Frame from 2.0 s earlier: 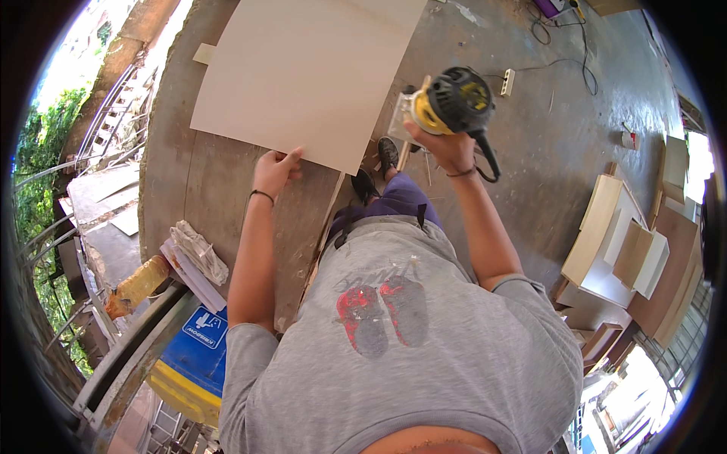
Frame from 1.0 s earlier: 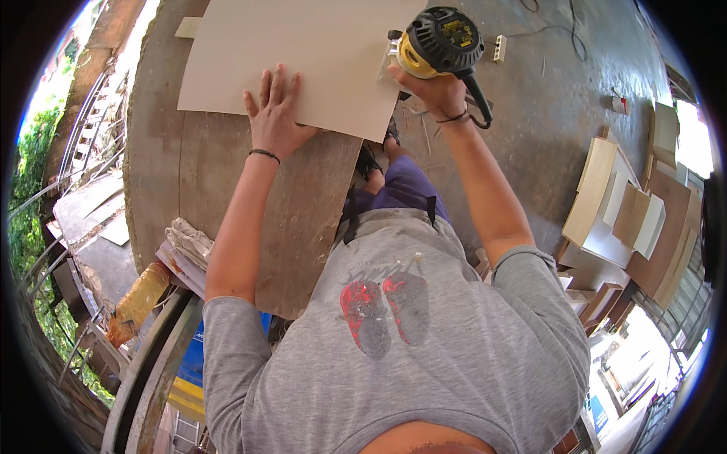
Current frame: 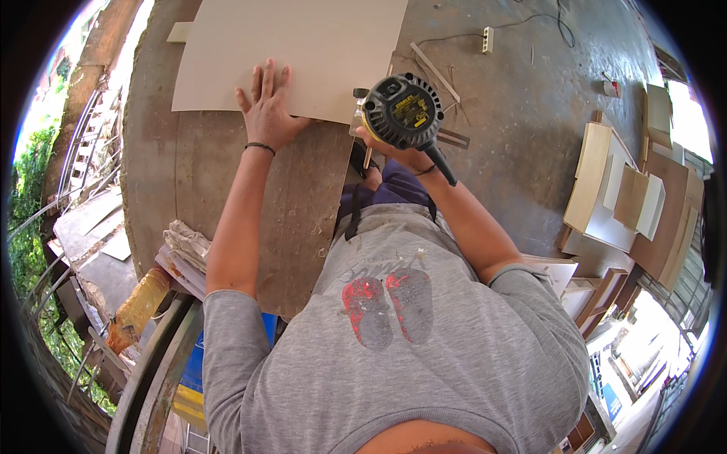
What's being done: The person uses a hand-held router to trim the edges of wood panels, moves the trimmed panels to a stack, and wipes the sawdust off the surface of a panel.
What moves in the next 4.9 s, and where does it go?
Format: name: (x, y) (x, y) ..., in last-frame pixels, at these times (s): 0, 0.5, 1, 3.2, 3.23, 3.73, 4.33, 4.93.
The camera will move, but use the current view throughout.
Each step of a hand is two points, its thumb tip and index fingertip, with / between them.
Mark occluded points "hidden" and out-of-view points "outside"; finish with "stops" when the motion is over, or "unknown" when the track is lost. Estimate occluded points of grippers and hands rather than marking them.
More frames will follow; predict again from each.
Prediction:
yellow and black hand-held router: (398, 113) (392, 123) (420, 146) (423, 6) (424, 2) outside outside outside
right hand: (362, 136)/(368, 117) (362, 141)/(370, 119) (377, 157)/(390, 131) (386, 31)/(396, 12) (387, 26)/(397, 8) outside outside outside

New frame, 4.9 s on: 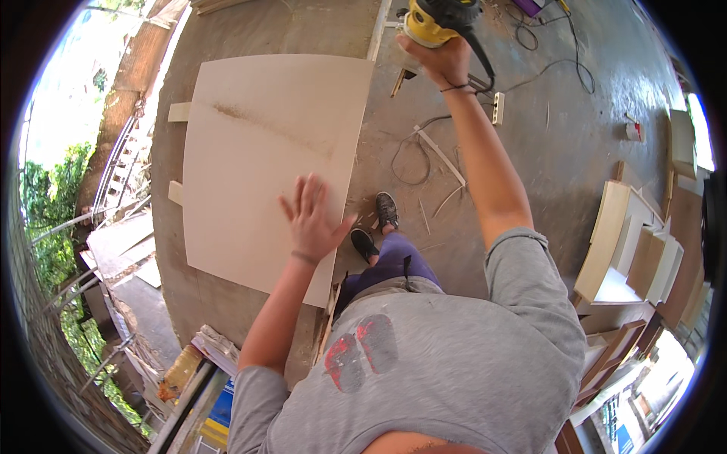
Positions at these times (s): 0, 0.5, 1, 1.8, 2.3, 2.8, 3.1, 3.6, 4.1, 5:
yellow and black hand-held router: (435, 18) (482, 96) (392, 93) (372, 120) (359, 198) (351, 276) (415, 287) (487, 281) (496, 269) (498, 253)
large beige wood panel: (270, 166) (270, 166) (270, 166) (270, 166) (270, 166) (270, 166) (268, 169) (263, 190) (246, 159) (274, 142)
left hand: (346, 215)/(324, 183) (363, 94)/(358, 81) (327, 283)/(307, 260) (287, 280)/(266, 253) (290, 276)/(269, 249) (292, 270)/(269, 240) (345, 273)/(325, 242) (266, 307)/(265, 281) (179, 242)/(173, 252) (221, 164)/(192, 159)
right hand: (400, 39)/(423, 24) (440, 112)/(458, 88) (360, 128)/(371, 103) (341, 157)/(360, 127) (332, 229)/(340, 204) (334, 290)/(341, 262) (378, 293)/(392, 278) (450, 278)/(482, 263) (462, 267)/(494, 251) (459, 257)/(490, 235)

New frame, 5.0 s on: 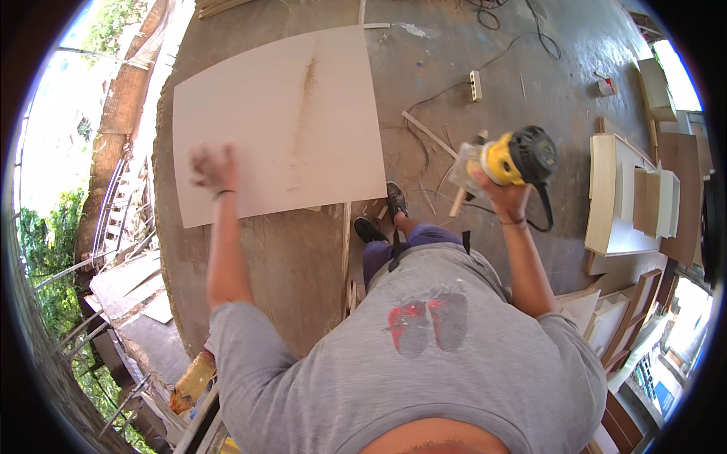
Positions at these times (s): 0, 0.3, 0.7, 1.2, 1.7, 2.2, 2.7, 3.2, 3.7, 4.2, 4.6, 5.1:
yellow and black hand-held router: (510, 159) (482, 144) (434, 142) (391, 115) (392, 127) (396, 169) (398, 195) (459, 222) (408, 208) (406, 198) (400, 142) (395, 97)
large beige wood panel: (279, 125) (274, 127) (282, 134) (274, 139) (274, 139) (274, 139) (274, 139) (273, 136) (282, 141) stops
left hand: (231, 144)/(201, 144) (385, 168)/(364, 131) (362, 214)/(342, 170) (320, 216)/(301, 178) (322, 212)/(303, 175) (323, 210)/(302, 173) (323, 208)/(302, 169) (381, 192)/(356, 158) (323, 162)/(300, 142) (323, 156)/(296, 136) (323, 159)/(299, 138) (322, 165)/(298, 144)
right hand: (476, 172)/(498, 146) (444, 165)/(458, 142) (406, 170)/(411, 150) (369, 152)/(372, 128) (370, 162)/(372, 142) (371, 199)/(374, 180) (375, 227)/(377, 203) (418, 241)/(432, 210) (386, 223)/(391, 196) (381, 213)/(386, 187) (371, 170)/(373, 150) (370, 132)/(373, 108)

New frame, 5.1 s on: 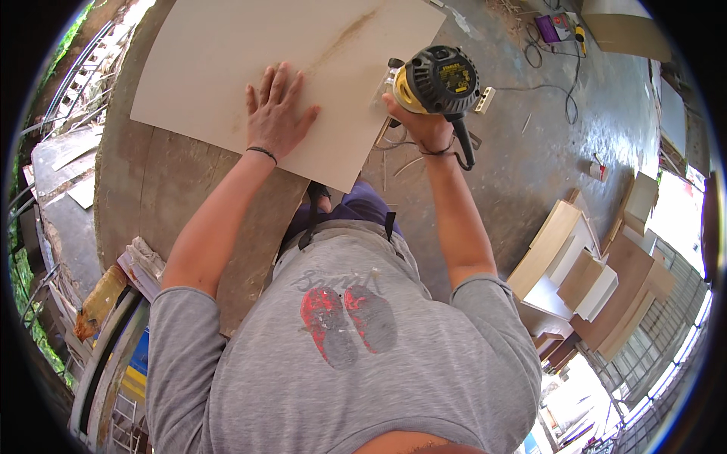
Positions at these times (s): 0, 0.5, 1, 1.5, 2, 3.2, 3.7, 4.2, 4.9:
yellow and black hand-held router: (432, 83) (458, 34) outside outside (461, 7) (364, 176) (398, 216) (470, 225) (499, 242)
large beige wood panel: (284, 75) (284, 75) (284, 75) (284, 75) (284, 75) (284, 75) (284, 75) (280, 52) (278, 86)
left hand: (312, 107)/(298, 73) (307, 114)/(294, 79) (302, 118)/(289, 83) (293, 120)/(283, 85) (294, 119)/(282, 83) (315, 94)/(300, 60) (391, 74)/(390, 36) (407, 15)/(400, 8) (401, 63)/(407, 42)
right hand: (385, 101)/(403, 80) (410, 51)/(432, 32) (431, 13)/(454, 0) outside (424, 22)/(442, 9) (342, 195)/(361, 157) (370, 215)/(395, 192) (433, 213)/(465, 201) (467, 224)/(503, 222)

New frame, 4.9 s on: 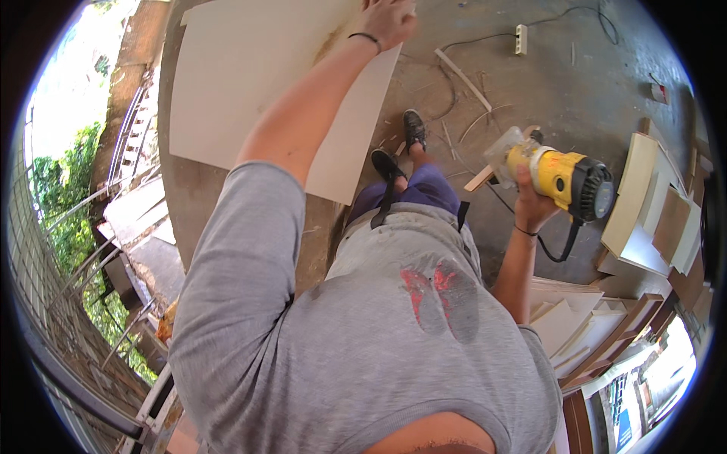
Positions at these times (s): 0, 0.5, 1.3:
yellow and black hand-held router: (561, 179) (411, 139) (431, 88)
left hand: (398, 25)/(394, 4) (321, 56)/(310, 35) (329, 61)/(318, 38)
right hand: (519, 165)/(561, 155) (395, 138)/(403, 112) (389, 108)/(398, 78)

